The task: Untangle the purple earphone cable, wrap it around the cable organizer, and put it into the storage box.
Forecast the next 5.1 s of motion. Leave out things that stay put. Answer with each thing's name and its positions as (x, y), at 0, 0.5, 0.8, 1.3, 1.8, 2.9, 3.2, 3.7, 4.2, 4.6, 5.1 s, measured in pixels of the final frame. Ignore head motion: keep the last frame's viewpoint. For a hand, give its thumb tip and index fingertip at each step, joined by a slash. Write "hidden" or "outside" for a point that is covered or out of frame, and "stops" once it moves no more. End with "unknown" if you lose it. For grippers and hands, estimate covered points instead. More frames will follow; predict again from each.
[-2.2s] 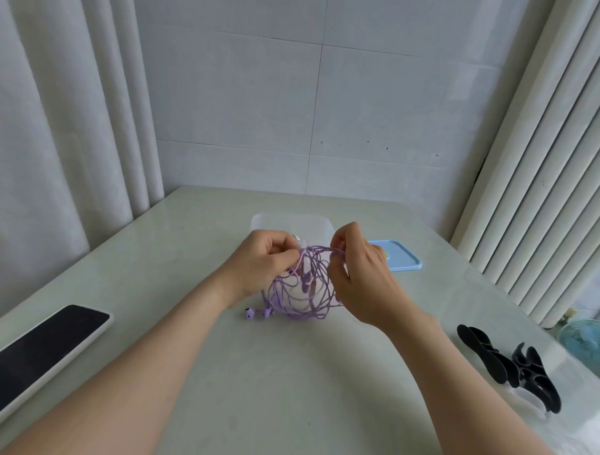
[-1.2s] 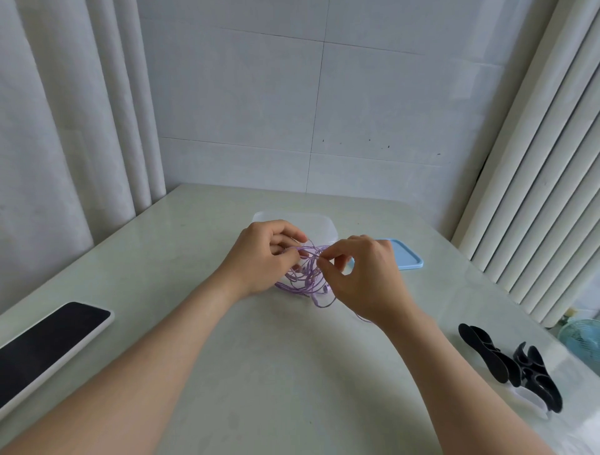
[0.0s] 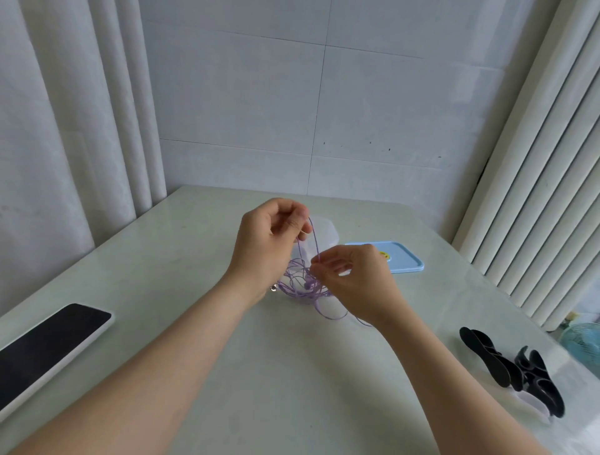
purple earphone cable: (301, 281) (321, 273) (307, 268) (288, 283) (309, 290) (305, 297) (313, 299) (310, 295) (314, 293) (318, 295) (323, 296)
left hand: (299, 212)/(302, 219) (336, 260)/(304, 247) (282, 264)/(280, 230) (226, 266)/(255, 216) (316, 251)/(321, 254) (265, 256)/(298, 227) (295, 259)/(327, 225) (299, 263)/(309, 257) (328, 268)/(314, 265) (327, 282)/(317, 267) (336, 288)/(316, 282)
right hand: (315, 267)/(315, 269) (359, 222)/(352, 231) (352, 219)/(344, 230) (320, 267)/(331, 278) (341, 234)/(333, 242) (371, 280)/(364, 237) (314, 248)/(309, 254) (400, 211)/(384, 212) (379, 238)/(373, 213) (340, 258)/(333, 269) (345, 246)/(338, 254)

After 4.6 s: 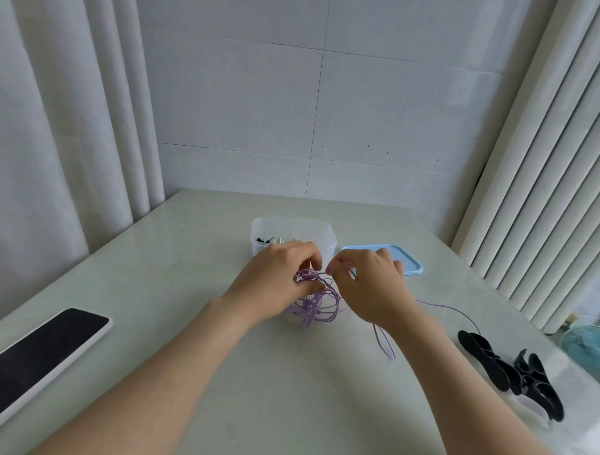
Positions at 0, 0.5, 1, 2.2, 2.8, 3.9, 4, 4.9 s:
purple earphone cable: (316, 298) (321, 300) (307, 272) (303, 298) (307, 287) (302, 279) (301, 279) (296, 276)
left hand: (325, 286)/(315, 271) (333, 291)/(314, 285) (320, 270)/(309, 262) (304, 269)/(294, 289) (311, 290)/(309, 275) (301, 245)/(293, 259) (307, 245)/(295, 256) (305, 254)/(298, 241)
right hand: (338, 261)/(331, 272) (343, 250)/(336, 258) (378, 218)/(361, 215) (323, 293)/(332, 297) (332, 286)/(326, 296) (323, 268)/(313, 271) (318, 268)/(311, 269) (320, 263)/(320, 266)

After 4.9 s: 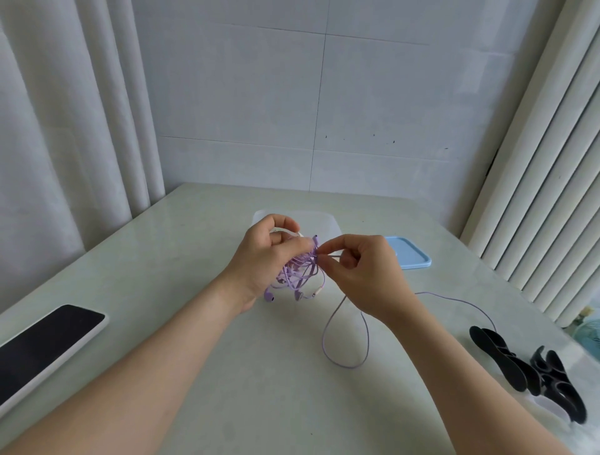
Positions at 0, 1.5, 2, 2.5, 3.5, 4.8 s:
purple earphone cable: (298, 269) (313, 278) (314, 282) (323, 283) (307, 270) (287, 259)
left hand: (307, 247)/(300, 233) (315, 258)/(319, 255) (323, 254)/(322, 263) (318, 260)/(302, 280) (291, 227)/(296, 252) (286, 234)/(278, 230)
right hand: (323, 256)/(323, 259) (333, 258)/(331, 256) (335, 260)/(330, 259) (337, 258)/(342, 258) (332, 250)/(330, 252) (386, 245)/(374, 240)

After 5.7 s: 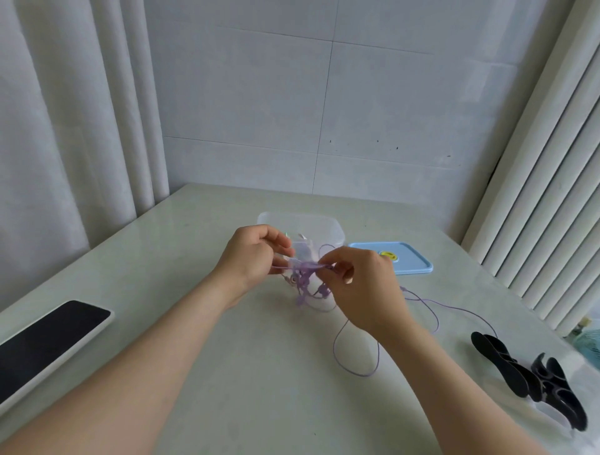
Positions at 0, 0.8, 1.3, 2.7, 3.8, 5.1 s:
purple earphone cable: (306, 278) (318, 259) (313, 268) (305, 267) (293, 272) (294, 293)
left hand: (258, 257)/(284, 250) (270, 241)/(278, 244) (277, 231)/(293, 229) (289, 225)/(294, 239) (288, 232)/(284, 233) (291, 268)/(264, 282)
right hand: (322, 270)/(321, 269) (349, 241)/(332, 257) (334, 248)/(322, 263) (334, 251)/(330, 244) (367, 259)/(352, 254) (308, 301)/(322, 305)

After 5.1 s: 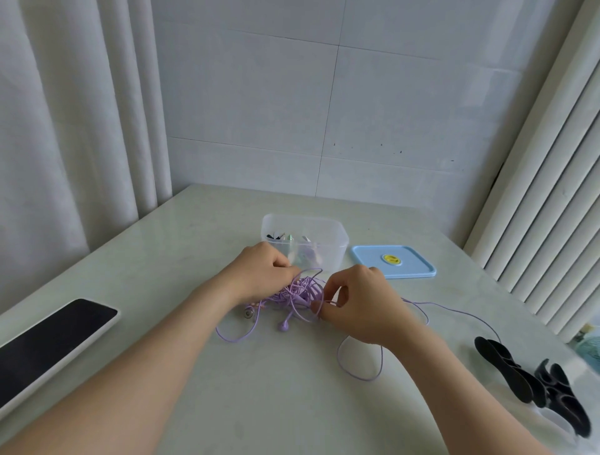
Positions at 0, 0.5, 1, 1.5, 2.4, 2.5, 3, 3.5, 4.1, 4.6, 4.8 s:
purple earphone cable: (298, 295) (302, 283) (307, 295) (311, 284) (303, 289) (300, 288) (285, 284) (284, 288) (289, 290) (295, 279) (294, 278)
left hand: (296, 270)/(269, 284) (302, 260)/(302, 265) (307, 242)/(311, 252) (315, 255)/(303, 245) (281, 256)/(297, 250) (266, 259)/(292, 239) (279, 226)/(293, 240) (280, 226)/(291, 249) (284, 250)/(296, 263) (305, 236)/(316, 261) (308, 229)/(319, 258)
right hand: (313, 303)/(326, 308) (337, 294)/(329, 277) (324, 274)/(321, 273) (358, 233)/(353, 237) (368, 253)/(360, 258) (389, 238)/(373, 246) (326, 283)/(300, 318) (315, 289)/(315, 300) (315, 292)/(302, 285) (327, 269)/(313, 271) (339, 272)/(310, 268)

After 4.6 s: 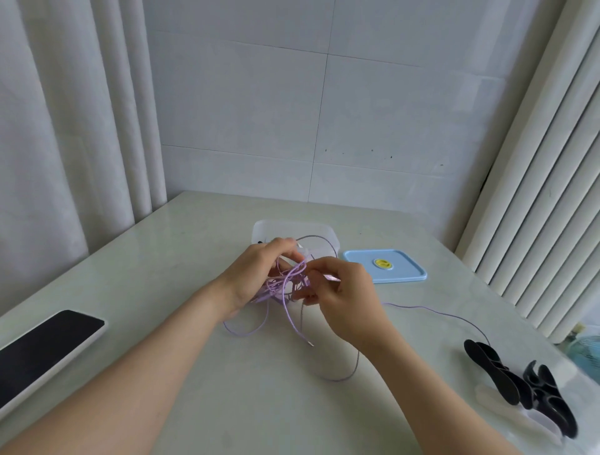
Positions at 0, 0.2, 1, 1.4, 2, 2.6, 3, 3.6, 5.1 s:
purple earphone cable: (286, 285) (285, 284) (286, 284) (288, 287) (307, 275) (316, 285) (309, 276) (316, 287) (291, 276)
left hand: (294, 242)/(307, 267) (297, 235)/(309, 263) (282, 255)/(298, 256) (268, 243)/(275, 247) (231, 222)/(236, 238) (281, 292)/(307, 290) (290, 235)/(287, 238) (312, 272)/(309, 279) (271, 259)/(275, 264)
right hand: (317, 275)/(303, 277) (329, 277)/(300, 274) (316, 274)/(305, 264) (327, 276)/(316, 271) (335, 259)/(335, 262) (335, 269)/(335, 272) (339, 257)/(329, 259) (374, 231)/(365, 227) (410, 235)/(398, 234)

